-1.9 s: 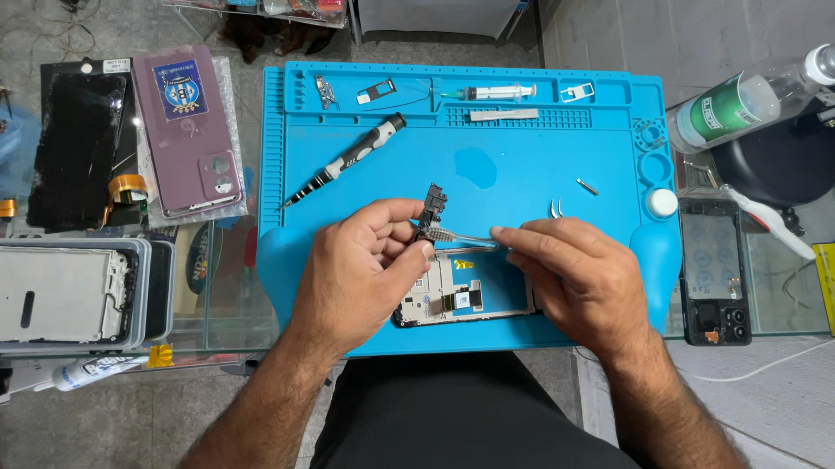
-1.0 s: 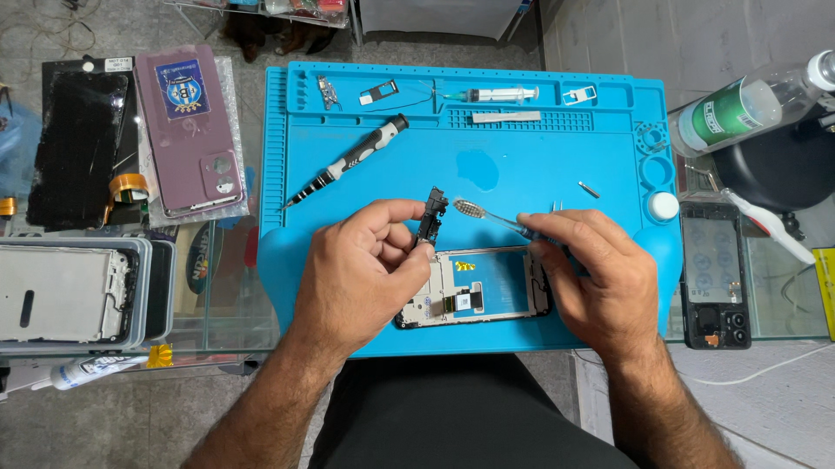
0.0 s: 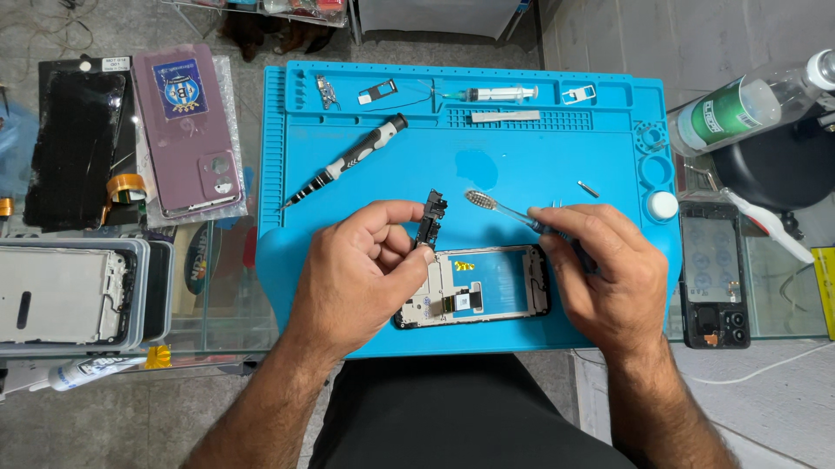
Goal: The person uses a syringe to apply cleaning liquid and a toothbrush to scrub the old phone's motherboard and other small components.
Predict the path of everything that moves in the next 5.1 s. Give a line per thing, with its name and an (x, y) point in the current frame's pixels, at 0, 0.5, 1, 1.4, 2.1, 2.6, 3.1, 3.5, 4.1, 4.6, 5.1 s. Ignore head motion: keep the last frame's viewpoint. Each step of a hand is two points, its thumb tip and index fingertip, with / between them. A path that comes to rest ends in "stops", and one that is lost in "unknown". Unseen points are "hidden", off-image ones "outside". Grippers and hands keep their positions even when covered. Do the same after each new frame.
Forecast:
clear blue toothbrush: (538, 225) (513, 229) (520, 229) (507, 229) (515, 225) (512, 226) (512, 234) (519, 229) (511, 242) (529, 235) (533, 230)
right hand: (544, 239)/(535, 224) (523, 242)/(511, 226) (527, 242)/(515, 225) (522, 239)/(510, 223) (525, 241)/(513, 223) (522, 244)/(506, 227) (525, 242)/(514, 225) (529, 238)/(517, 224) (517, 250)/(505, 237) (536, 245)/(524, 232) (540, 242)/(529, 228)

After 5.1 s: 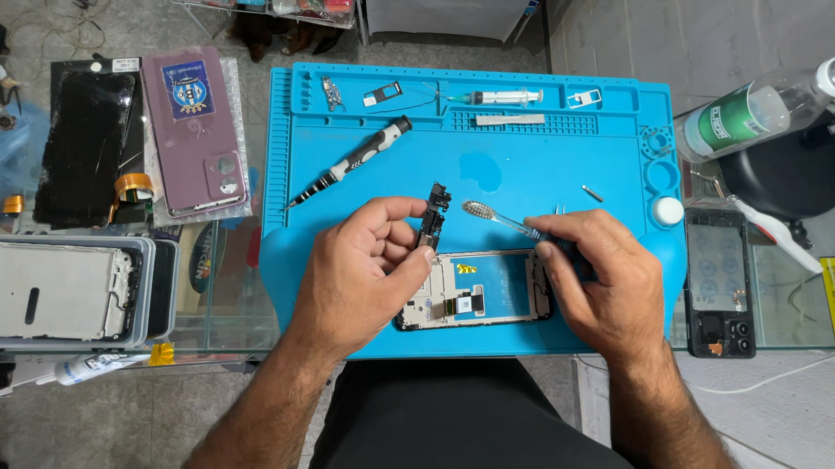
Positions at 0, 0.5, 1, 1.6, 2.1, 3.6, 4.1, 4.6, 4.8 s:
small black phone speaker module: (433, 216) (437, 218) (437, 220) (425, 210) (413, 194) (381, 178) (396, 180) (391, 191) (335, 235)
clear blue toothbrush: (535, 233) (514, 243) (509, 251) (552, 230) (588, 205) (513, 186) (634, 239) (646, 224) (618, 207)
left hand: (419, 260)/(424, 219) (422, 261)/(429, 221) (423, 264)/(431, 225) (424, 250)/(420, 213) (413, 237)/(403, 202) (385, 221)/(364, 190) (398, 224)/(378, 192) (391, 239)/(373, 208) (346, 285)/(325, 268)
right hand: (542, 245)/(531, 231) (521, 255)/(508, 240) (520, 256)/(508, 242) (563, 246)/(556, 225) (591, 225)/(588, 204) (509, 229)/(489, 193) (650, 261)/(637, 226) (658, 251)/(656, 217) (636, 239)/(629, 206)

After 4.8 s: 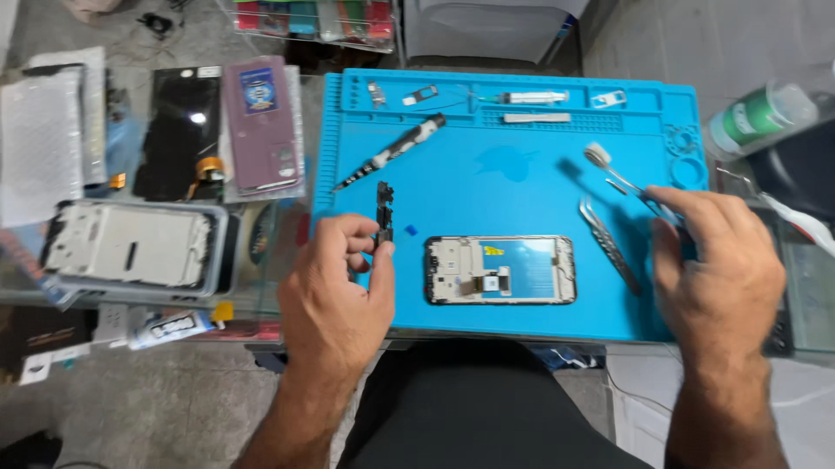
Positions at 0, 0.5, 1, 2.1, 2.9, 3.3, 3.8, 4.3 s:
small black phone speaker module: (384, 214) (309, 265) (306, 273) stops
clear blue toothbrush: (650, 199) (623, 203) stops
phone frame with screen and flex cable: (500, 270) (500, 270) (518, 265) (581, 265) (595, 253) (514, 244) (511, 248) (511, 251)
plain bubble wrap pouch: (39, 146) (39, 146) (39, 146) outside (505, 280) stops
left hand: (391, 256)/(375, 239) (327, 311)/(310, 309) (189, 288)/(156, 284) outside (469, 320)/(468, 180) (432, 308)/(413, 188) (455, 298)/(450, 184) (458, 304)/(447, 185)
right hand: (668, 232)/(661, 198) (560, 330)/(552, 245) (560, 322)/(543, 230) (615, 323)/(646, 270) (620, 322)/(672, 275) (548, 297)/(570, 244) (538, 299)/(548, 238) (579, 311)/(594, 240)

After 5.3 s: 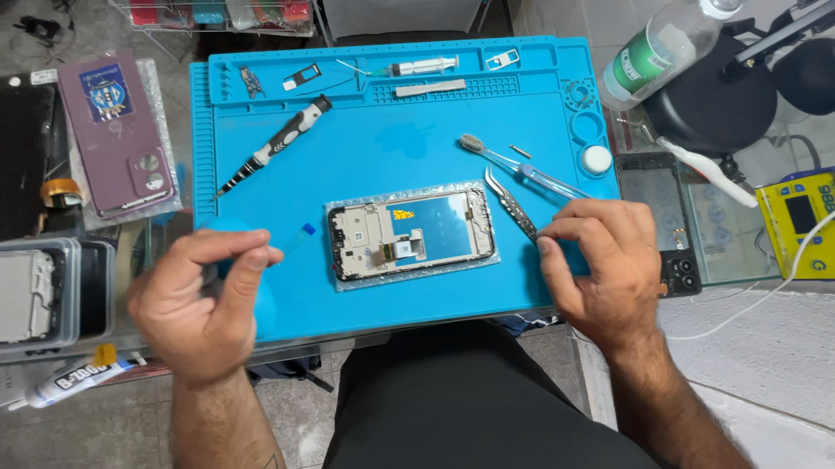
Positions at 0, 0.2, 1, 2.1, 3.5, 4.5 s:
bare grey phone midframe: (26, 296) (26, 296) (26, 296) (26, 296) outside outside
left hand: (264, 252)/(255, 244) (250, 289)/(248, 277) (293, 402)/(298, 384) (205, 457)/(196, 458) (1, 456)/outside outside
right hand: (545, 242)/(547, 244) (542, 240)/(542, 244) (521, 224)/(522, 222) (363, 282)/(370, 249) (2, 368)/outside (194, 310)/(187, 254)

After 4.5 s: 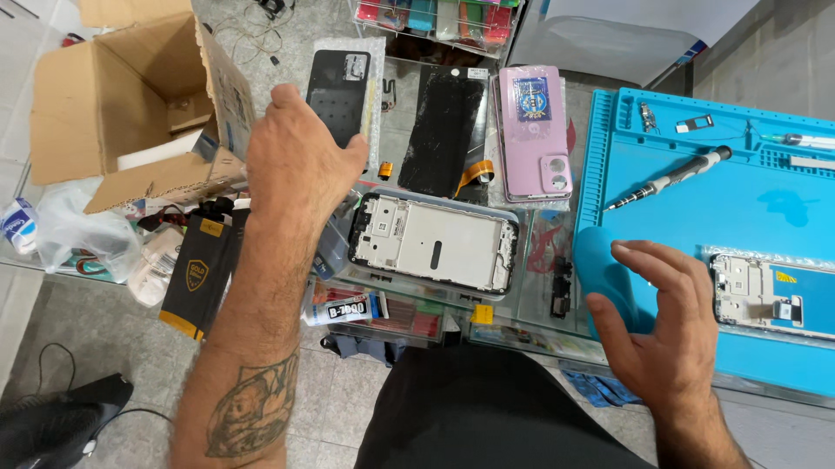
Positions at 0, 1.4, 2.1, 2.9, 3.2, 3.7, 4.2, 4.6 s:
black phone back cover: (337, 95) (610, 88) (563, 80) (620, 73) (549, 117) (524, 98) (443, 127) (453, 123)
bubble wrap pouch marked E14: (374, 91) (374, 91) (347, 96) (357, 97) (352, 89) (344, 81) (341, 82) (411, 87)
phone motherboard: hidden hidden hidden hidden hidden (337, 129) (332, 129) (364, 138)
left hand: (364, 145)/(292, 110) (381, 127)/(292, 86) (394, 146)/(298, 105) (395, 156)/(305, 110) (381, 147)/(297, 100) (368, 147)/(292, 88) (368, 149)/(294, 79) (387, 174)/(349, 76)
right hand: (590, 308)/(624, 261) (654, 118)/(648, 148) (604, 95)/(596, 123) (669, 89)/(654, 111) (591, 126)/(593, 157) (557, 112)/(560, 140) (474, 126)/(488, 154) (536, 68)/(514, 63)

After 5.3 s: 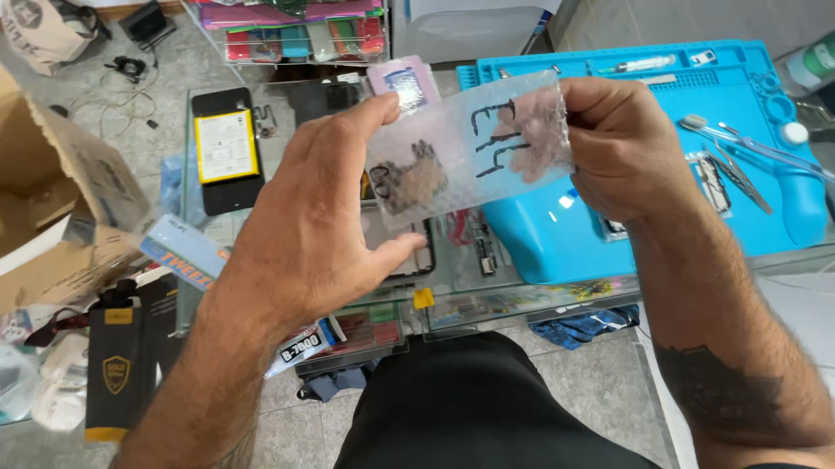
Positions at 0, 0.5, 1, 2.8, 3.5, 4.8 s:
bubble wrap pouch marked E14: (470, 146) (668, 114) (662, 111) hidden (248, 137) (477, 124)
phone motherboard: (414, 181) (600, 152) (600, 135) (634, 94) (626, 122) (678, 195)
left hand: (421, 253)/(399, 117) (599, 200)/(593, 87) (613, 166)/(653, 71) unknown
right hand: (526, 144)/(516, 125) (723, 90)/(694, 95) (657, 123)/(641, 110) (659, 105)/(665, 112) (658, 124)/(658, 132) (714, 235)/(729, 178)

